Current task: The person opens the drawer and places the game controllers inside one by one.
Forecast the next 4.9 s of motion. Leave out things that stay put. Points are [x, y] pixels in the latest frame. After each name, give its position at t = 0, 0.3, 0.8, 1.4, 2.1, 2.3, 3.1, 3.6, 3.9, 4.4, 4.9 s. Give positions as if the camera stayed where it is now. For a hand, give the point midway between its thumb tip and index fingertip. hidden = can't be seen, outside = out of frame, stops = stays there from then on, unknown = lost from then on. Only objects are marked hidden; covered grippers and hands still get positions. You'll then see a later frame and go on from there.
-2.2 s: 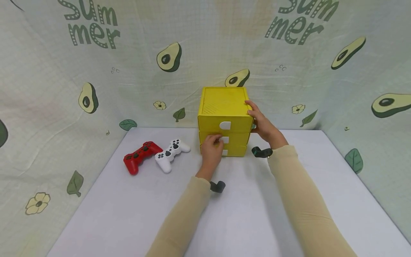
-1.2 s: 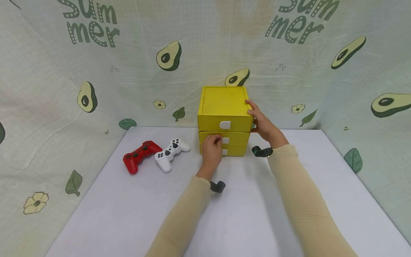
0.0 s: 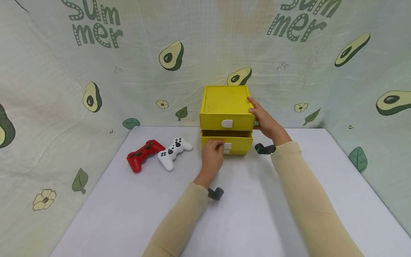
yellow drawer with white handle: [227, 144] [227, 145] [227, 147] [227, 149] [227, 153] stops
left hand: [225, 145] [225, 148] [225, 151] [224, 155] [225, 160] [225, 161] [221, 160] [210, 157] [202, 155] [188, 149] [181, 145]

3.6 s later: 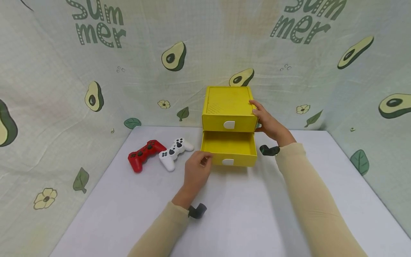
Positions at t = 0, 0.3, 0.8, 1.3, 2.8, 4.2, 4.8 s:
left hand: [212, 158] [204, 156] [190, 150] [183, 145] [179, 149] [176, 153] [173, 151]

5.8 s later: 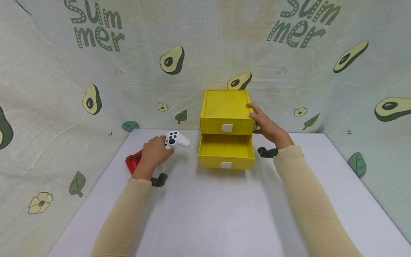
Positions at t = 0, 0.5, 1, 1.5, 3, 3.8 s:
white game controller: [167, 143] [168, 140] [170, 139] [172, 137] [197, 133] [217, 134]
left hand: [169, 148] [170, 144] [173, 141] [175, 139] [201, 133] [220, 134]

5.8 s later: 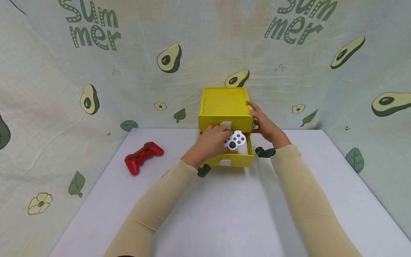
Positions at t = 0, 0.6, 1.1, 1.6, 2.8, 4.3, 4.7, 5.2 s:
left hand: [232, 144] [232, 147] [232, 149] [232, 149] [231, 146] [230, 155] [229, 159] [228, 162]

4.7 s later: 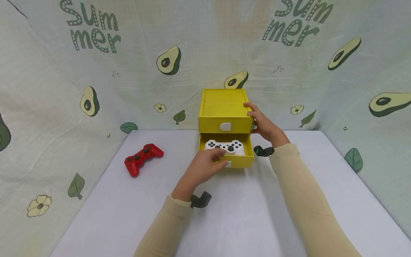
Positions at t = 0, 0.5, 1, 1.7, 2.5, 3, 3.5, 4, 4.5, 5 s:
yellow drawer with white handle: [227, 156] [227, 156] [227, 156] [226, 155] [225, 151] [225, 148] [225, 146] [225, 142] stops
left hand: [229, 160] [228, 162] [226, 163] [227, 163] [225, 156] [225, 151] [225, 145] [225, 141] stops

